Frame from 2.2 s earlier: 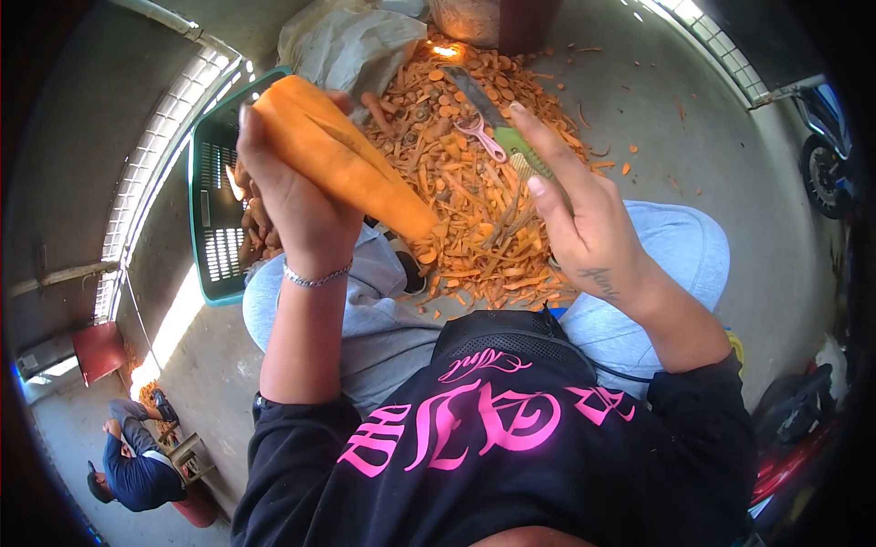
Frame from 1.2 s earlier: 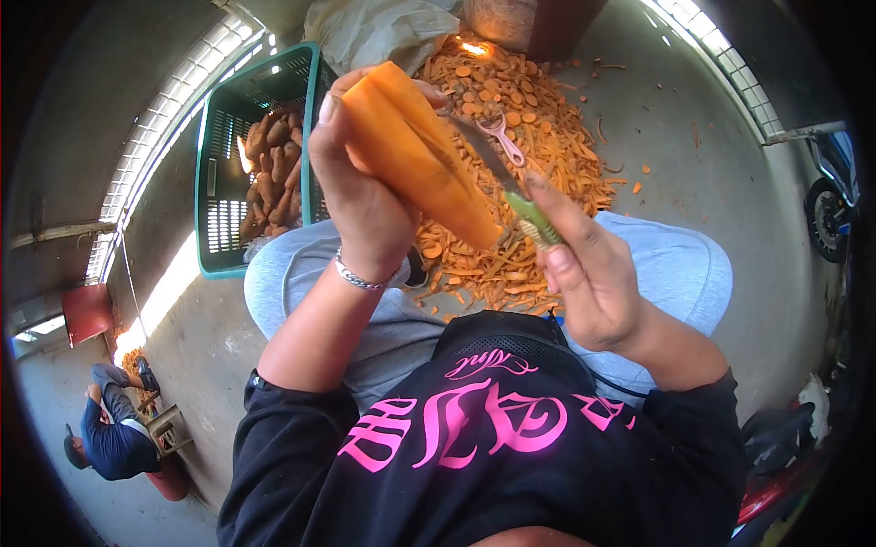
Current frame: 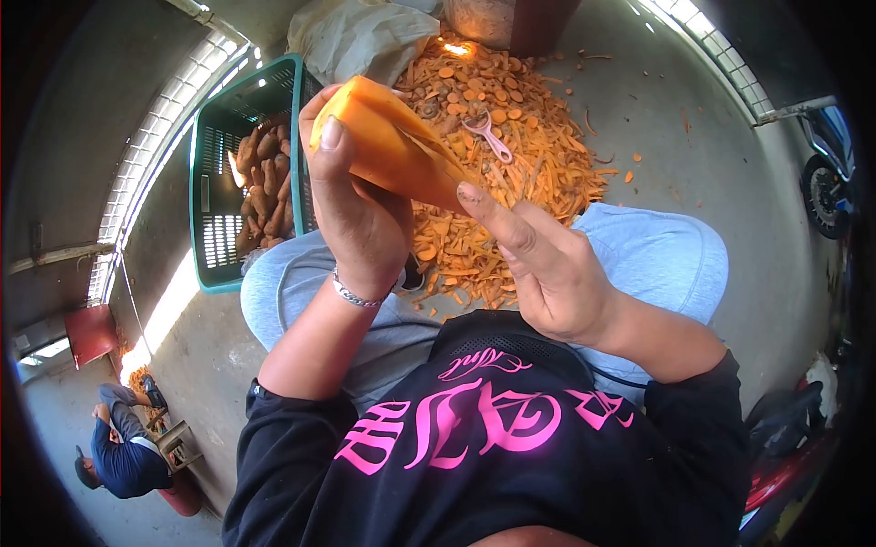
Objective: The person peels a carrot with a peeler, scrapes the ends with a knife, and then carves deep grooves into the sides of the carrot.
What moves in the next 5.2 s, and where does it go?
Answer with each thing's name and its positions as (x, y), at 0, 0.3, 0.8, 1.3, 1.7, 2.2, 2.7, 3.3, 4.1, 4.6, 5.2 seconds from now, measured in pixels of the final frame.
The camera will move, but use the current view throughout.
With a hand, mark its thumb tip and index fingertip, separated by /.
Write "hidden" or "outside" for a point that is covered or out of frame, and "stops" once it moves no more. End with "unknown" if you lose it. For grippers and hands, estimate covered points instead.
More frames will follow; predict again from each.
large peeled carrot: (397, 148) (400, 149) (391, 142) (331, 143) (343, 147) (384, 163) (383, 162) (392, 164) (403, 170) (393, 159) (411, 152)
green-handled knife: (458, 181) (453, 175) (451, 170) (455, 180) (476, 179) (461, 198) (459, 203) (448, 201) (454, 197) (473, 193) (458, 175)
left hand: (321, 128)/(347, 87) (313, 124)/(346, 91) (286, 119)/(332, 88) (200, 142)/(268, 77) (233, 121)/(312, 77) (272, 108)/(361, 84) (277, 115)/(362, 90) (299, 108)/(376, 91) (317, 104)/(387, 93) (311, 97)/(368, 90) (321, 99)/(371, 89)
right hand: (518, 251)/(466, 190) (527, 251)/(465, 186) (527, 247)/(462, 186) (528, 252)/(471, 192) (513, 227)/(484, 167) (509, 245)/(474, 194) (514, 255)/(472, 205) (515, 259)/(464, 204) (520, 250)/(468, 197) (536, 247)/(487, 192) (527, 247)/(473, 184)

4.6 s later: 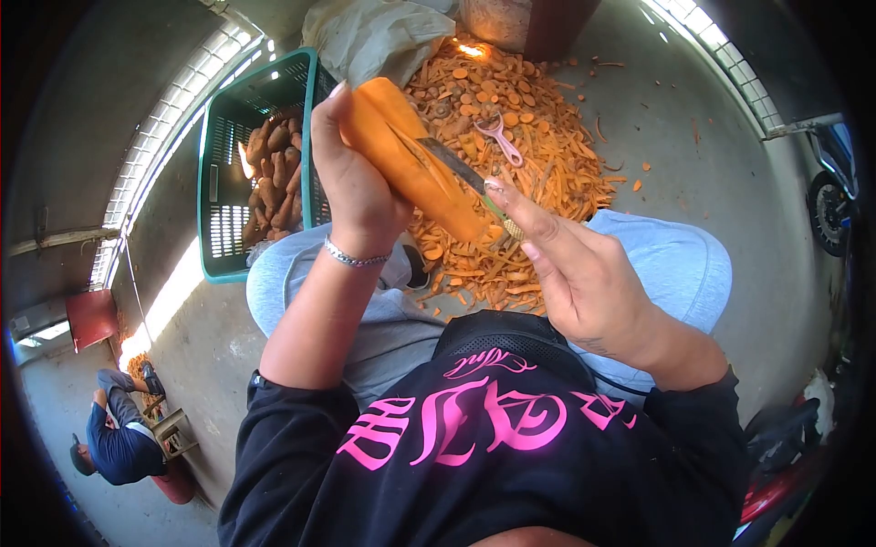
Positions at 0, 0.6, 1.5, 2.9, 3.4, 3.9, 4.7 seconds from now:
large peeled carrot: (408, 157) (427, 152) (426, 146) (467, 178) (480, 193) (467, 200) (464, 168)
green-handled knife: (487, 196) (473, 177) (468, 168) (542, 127) (542, 116) (584, 111) (543, 177)
left hand: (329, 92)/(386, 88) (339, 94)/(389, 87) (337, 105)/(381, 89) (399, 91)/(439, 96) (435, 102)/(469, 113) (431, 103)/(494, 131) (390, 81)/(461, 95)
right hand: (546, 252)/(501, 195) (538, 252)/(489, 187) (530, 250)/(477, 181) (519, 199)/(540, 133) (544, 196)/(550, 129) (585, 159)/(585, 135) (550, 195)/(538, 197)

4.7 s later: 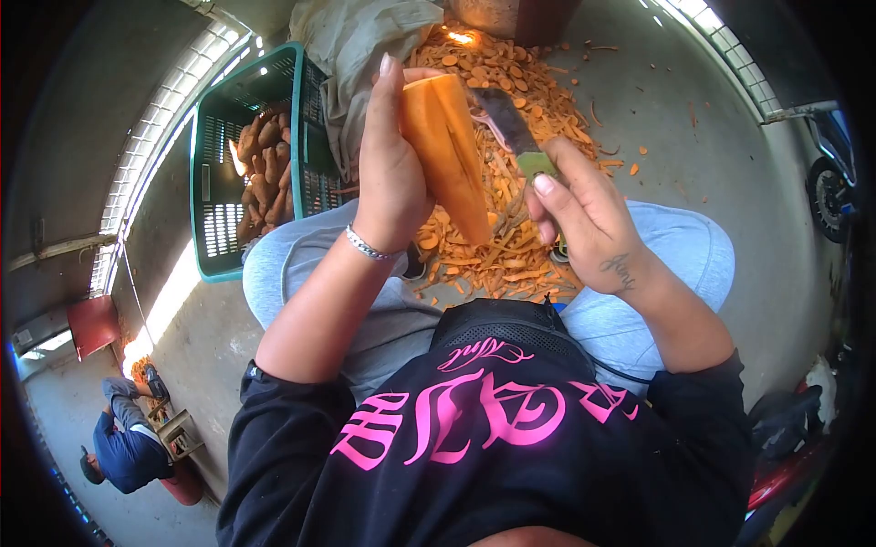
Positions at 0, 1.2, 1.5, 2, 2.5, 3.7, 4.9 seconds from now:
large peeled carrot: (449, 153) (393, 128) (396, 125) (389, 120) (386, 118) (368, 114) (373, 115)
green-handled knife: (531, 159) (502, 197) (501, 178) (494, 175) (496, 169) (493, 184) (481, 165)
left hand: (369, 68)/(443, 79) (302, 75)/(366, 57) (300, 83)/(361, 58) (292, 83)/(353, 56) (284, 81)/(356, 53) (239, 88)/(342, 51) (260, 81)/(339, 55)
right hand: (539, 177)/(527, 180) (500, 214)/(510, 200) (474, 195)/(508, 182) (462, 186)/(501, 184) (467, 181)/(507, 187) (479, 198)/(486, 172) (479, 175)/(483, 190)

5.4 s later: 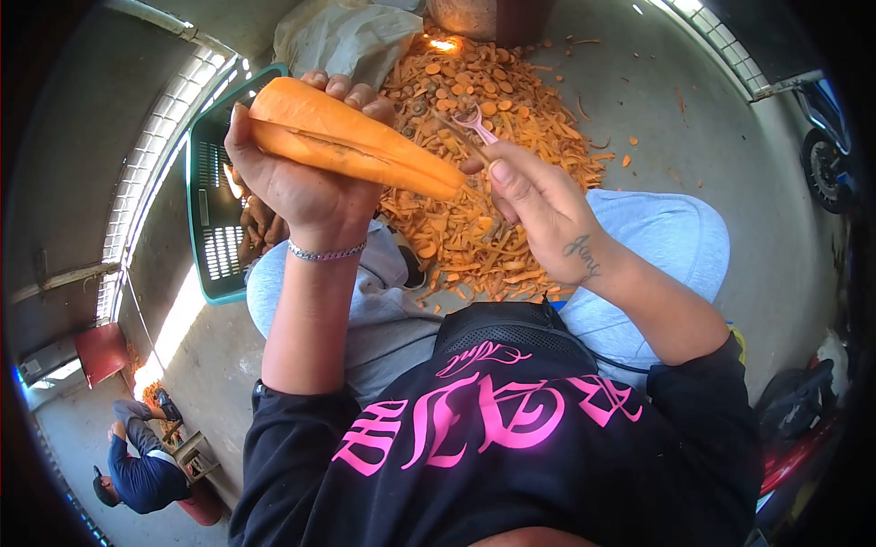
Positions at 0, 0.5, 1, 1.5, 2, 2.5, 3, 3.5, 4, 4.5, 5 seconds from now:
large peeled carrot: (349, 139) (382, 129) (495, 162) (474, 126) (503, 146) (503, 149) (478, 151) (418, 146) (461, 163) (456, 168) (452, 176)
green-handled knife: (485, 157) (504, 160) (584, 99) (522, 138) (548, 204) (490, 160) (487, 152) (528, 124) (517, 152) (515, 169) (508, 182)
left hand: (234, 113)/(320, 78) (265, 98)/(349, 84) (497, 225)/(488, 181) (481, 205)/(473, 142) (493, 207)/(470, 175) (481, 202)/(454, 179) (470, 202)/(447, 182) (443, 170)/(427, 150) (445, 121)/(458, 135) (403, 111)/(440, 127) (416, 116)/(445, 141)
right hand: (493, 165)/(484, 194) (468, 177)/(466, 156) (555, 111)/(548, 104) (527, 146)/(506, 152) (487, 167)/(483, 177) (481, 163)/(479, 162) (471, 160)/(494, 188) (518, 110)/(514, 126) (484, 204)/(489, 142) (470, 224)/(525, 174) (470, 234)/(520, 168)

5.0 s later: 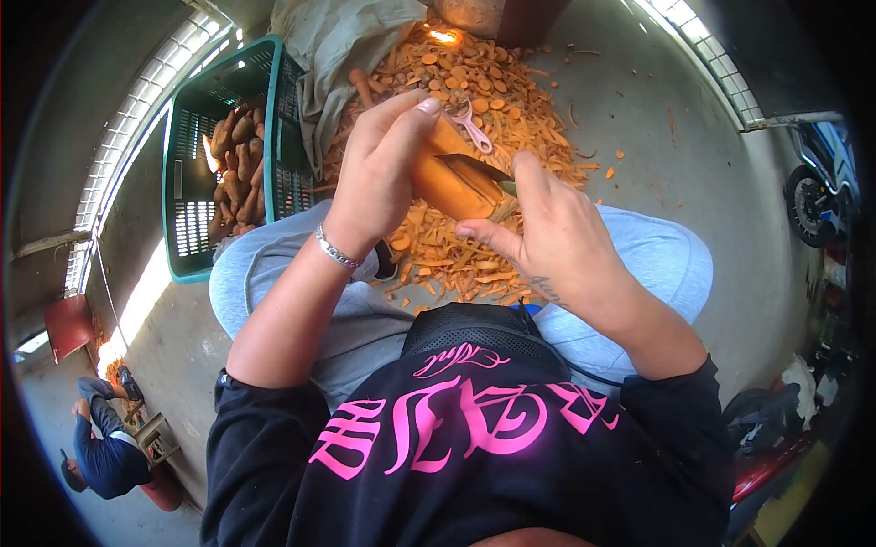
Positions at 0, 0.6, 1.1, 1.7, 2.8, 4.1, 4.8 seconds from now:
large peeled carrot: (449, 172) (446, 168) (455, 171) (447, 168) (421, 134) (467, 157) (454, 166)
green-handled knife: (506, 185) (512, 182) (522, 186) (513, 193) (544, 167) (529, 203) (519, 192)
left hand: (421, 103)/(445, 135) (413, 99)/(439, 119) (413, 101)/(436, 120) (402, 102)/(435, 119) (363, 76)/(406, 95) (414, 113)/(443, 122) (401, 106)/(443, 126)
right hand: (461, 235)/(519, 171) (468, 224)/(524, 177) (472, 233)/(531, 190) (464, 238)/(521, 188) (554, 177)/(540, 170) (514, 218)/(542, 214) (506, 201)/(517, 202)

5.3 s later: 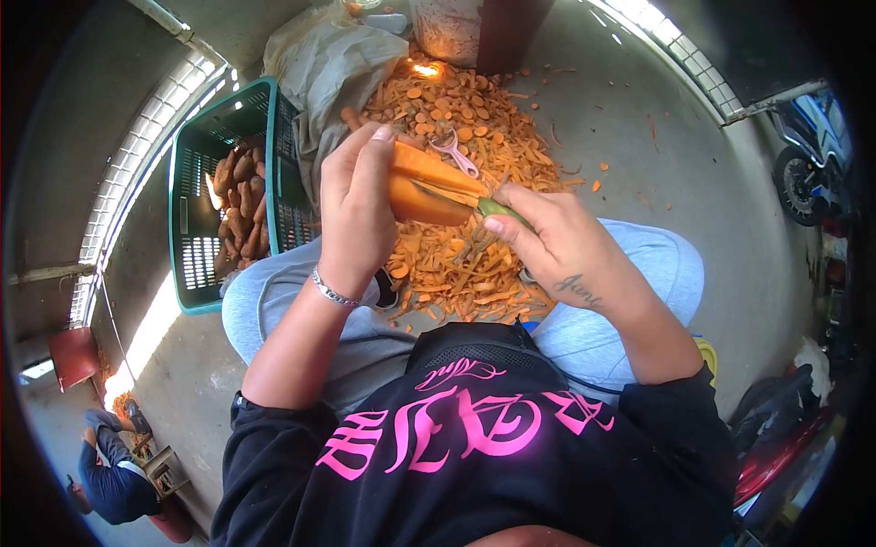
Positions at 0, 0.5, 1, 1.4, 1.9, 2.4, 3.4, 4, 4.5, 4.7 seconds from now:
large peeled carrot: (427, 183) (419, 184) (429, 185) (424, 181) (406, 195) (415, 216) (422, 213) (416, 197) (420, 178) (439, 181)
green-handled knife: (486, 206) (483, 202) (488, 207) (512, 228) (526, 226) (517, 241) (489, 241) (506, 232) (515, 190) (507, 174)
left hand: (382, 133)/(415, 149) (378, 134)/(411, 151) (389, 137)/(418, 151) (371, 134)/(405, 143) (347, 140)/(403, 151) (384, 154)/(430, 175) (399, 148)/(425, 171) (391, 134)/(420, 157) (376, 114)/(408, 151) (400, 122)/(425, 157)
right hand: (491, 221)/(499, 219) (488, 217)/(498, 217) (491, 222)/(502, 220) (531, 261)/(530, 233) (542, 234)/(531, 223) (528, 254)/(524, 242) (495, 253)/(508, 260) (507, 241)/(523, 253) (489, 237)/(501, 216) (462, 218)/(480, 184)

